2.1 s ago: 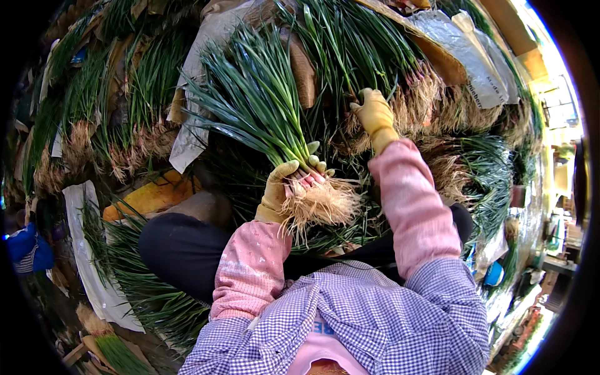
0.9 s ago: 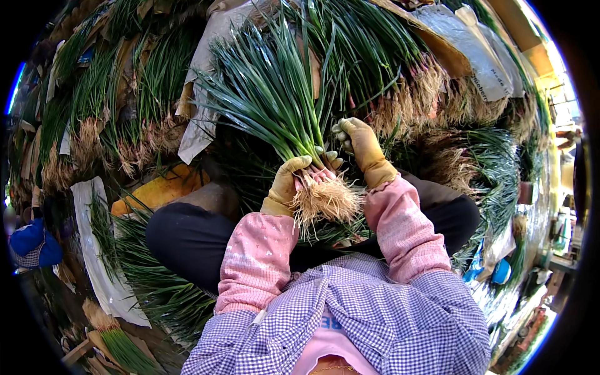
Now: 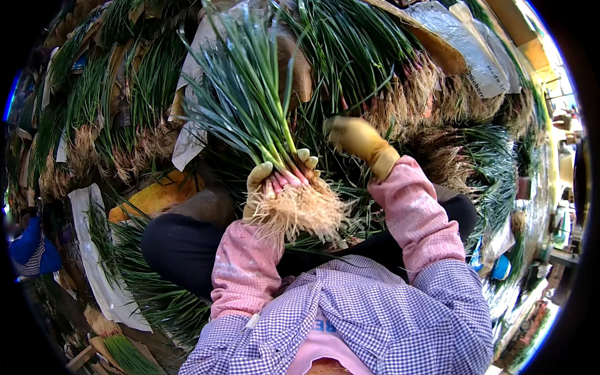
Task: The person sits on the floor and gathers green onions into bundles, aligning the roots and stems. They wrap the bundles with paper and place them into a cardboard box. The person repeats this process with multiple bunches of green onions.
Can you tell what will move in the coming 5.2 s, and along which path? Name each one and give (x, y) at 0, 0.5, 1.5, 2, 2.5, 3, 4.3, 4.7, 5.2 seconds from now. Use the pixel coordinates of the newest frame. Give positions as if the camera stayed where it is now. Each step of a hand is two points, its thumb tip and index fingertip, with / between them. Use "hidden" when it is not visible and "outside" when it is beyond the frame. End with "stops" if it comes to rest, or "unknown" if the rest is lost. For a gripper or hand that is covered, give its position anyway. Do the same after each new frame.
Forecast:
bunch of green onions: (264, 131) (264, 127) (265, 132) (286, 131) (264, 134) (282, 134) (289, 137) (277, 142) (205, 127)
thin green onion: hidden hidden hidden hidden hidden hidden hidden (337, 135) (483, 112)
left hand: (268, 165)/(296, 144) (276, 160)/(298, 141) (266, 166)/(294, 142) (298, 166)/(319, 149) (263, 170)/(295, 149) (295, 164)/(317, 151) (302, 167)/(322, 159) (279, 169)/(305, 150) (216, 155)/(238, 121)
right hand: (336, 134)/(331, 129) (347, 126)/(344, 124) (332, 133)/(336, 127) (358, 95)/(360, 90) (345, 106)/(349, 106) (315, 133)/(310, 136) (337, 142)/(335, 143) (337, 176)/(338, 174) (484, 172)/(481, 167)

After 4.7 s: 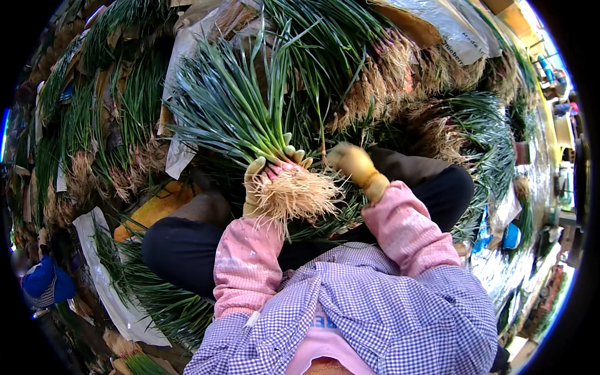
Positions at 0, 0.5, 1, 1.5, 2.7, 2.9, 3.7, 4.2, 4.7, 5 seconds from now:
bunch of green onions: (258, 133) (183, 124) (267, 115) (278, 112) (271, 118) (266, 112) (267, 127) (228, 130) (273, 129) (272, 125)
thin green onion: (322, 122) (462, 75) hidden hidden hidden hidden hidden hidden hidden hidden
left hand: (262, 159)/(286, 138) (196, 150)/(212, 115) (282, 140)/(302, 124) (294, 143)/(314, 132) (283, 141)/(304, 130) (278, 140)/(301, 125) (271, 155)/(297, 140) (235, 143)/(252, 130) (276, 158)/(298, 158) (285, 154)/(306, 152)
right hand: (326, 162)/(328, 160) (474, 135)/(470, 131) (369, 76)/(372, 61) (331, 136)/(334, 128) (329, 133)/(327, 125) (344, 138)/(342, 135) (312, 115)/(305, 111) (303, 185)/(307, 184) (314, 136)/(314, 133) (299, 124)/(297, 126)

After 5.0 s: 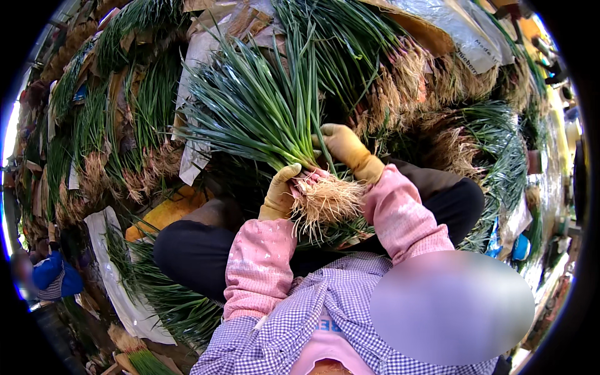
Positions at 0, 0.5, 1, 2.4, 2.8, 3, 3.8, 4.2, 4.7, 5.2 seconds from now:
bunch of green onions: (284, 136) (286, 139) (289, 137) (44, 199) (61, 324) (104, 317) (206, 310) (202, 298) (203, 309) (203, 309)
left hand: (297, 166)/(317, 164) (303, 167)/(322, 156) (266, 162)/(309, 137) (69, 197)/(31, 181) (61, 330)/(48, 319) (92, 352)/(84, 334) (239, 309)/(240, 304) (230, 285)/(216, 278) (202, 296)/(201, 293) (238, 306)/(238, 306)
right hand: (311, 135)/(309, 137) (349, 138)/(345, 146) (402, 145)/(402, 130) (162, 177)/(151, 140) (282, 195)/(270, 186) (317, 221)/(298, 216) (340, 193)/(324, 184) (356, 143)/(345, 133) (313, 12)/(298, 7) (263, 18)/(253, 18)

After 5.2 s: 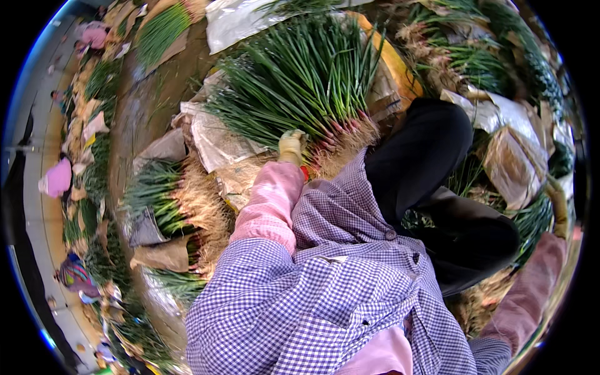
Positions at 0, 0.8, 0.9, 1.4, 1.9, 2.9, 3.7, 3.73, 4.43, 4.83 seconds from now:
bunch of green onions: (309, 94) (309, 94) (309, 94) (309, 94) (309, 94) (309, 94) (298, 92) (296, 87) (331, 107) (317, 105)
white woven sack wrapper: (220, 139) (220, 139) (220, 139) (220, 139) (380, 108) (384, 69) (391, 76) (385, 76) (294, 107) (299, 106)
left hand: (300, 129)/(300, 129) (244, 217)/(238, 215) (222, 194)/(219, 193) (346, 69)/(347, 67) (377, 118)/(377, 114) (366, 95)/(366, 89) (242, 149)/(241, 148) (244, 142)/(244, 142) (357, 89)/(335, 105) (334, 97)/(323, 117)
right hand: (548, 186)/(547, 177) (452, 56)/(444, 52) (449, 47)/(442, 45) (423, 87)/(419, 88) (391, 82)/(396, 84) (405, 77)/(399, 73) (382, 86)/(385, 91) (375, 88)/(381, 94) (341, 117)/(341, 114) (360, 83)/(357, 85)

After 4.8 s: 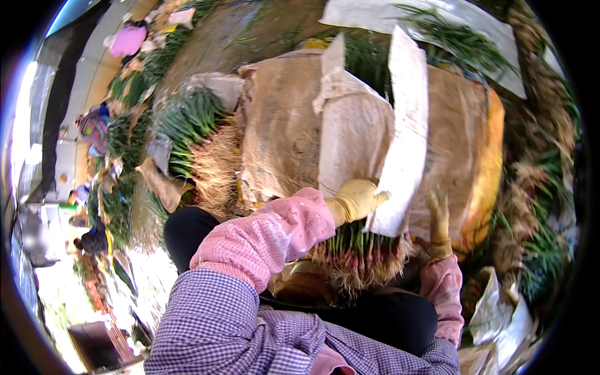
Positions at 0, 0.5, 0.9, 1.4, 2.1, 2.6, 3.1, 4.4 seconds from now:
bunch of green onions: (364, 197) (145, 223) (142, 270) (203, 317) (200, 316) (202, 315) (210, 315) (169, 256)
white woven sack wrapper: (370, 141) (268, 92) (138, 202) (200, 306) (193, 309) (188, 309) (187, 308) (160, 240)
bundle of green onions: (157, 241) (157, 241) (157, 241) (157, 241) (173, 260) (182, 226) stops
brown woven sack wrapper: (164, 186) (164, 186) (164, 186) (164, 186) (164, 186) (184, 265) (173, 259) (157, 185)
left hand: (392, 196)/(366, 201) (227, 143)/(231, 148) (121, 234)/(125, 234) (209, 320)/(211, 319) (216, 329)/(218, 328) (212, 328)/(217, 328) (215, 330)/(219, 328) (159, 246)/(162, 245)
right hand: (433, 194)/(431, 188) (312, 127)/(309, 113) (336, 106)/(320, 98) (215, 202)/(221, 199) (216, 275)/(216, 273) (201, 266)/(194, 270) (184, 262)/(183, 258) (230, 216)/(237, 220)

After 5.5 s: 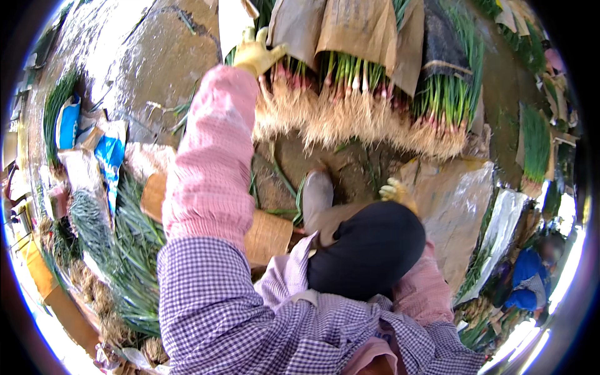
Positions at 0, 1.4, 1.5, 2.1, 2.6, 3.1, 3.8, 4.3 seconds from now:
orange sack with red print: (258, 234) (330, 343) (421, 367) (509, 248) (491, 292) (436, 246) (428, 235) (437, 241)
left hand: (288, 45)/(263, 28) (498, 117)/(479, 73) unknown
right hand: (396, 183)/(389, 181) (501, 291)/(510, 269) (493, 298)/(520, 275) (520, 279)/(522, 276) (488, 354)/(490, 353) (403, 300)/(406, 293) (408, 292)/(407, 293) (407, 301)/(405, 302)

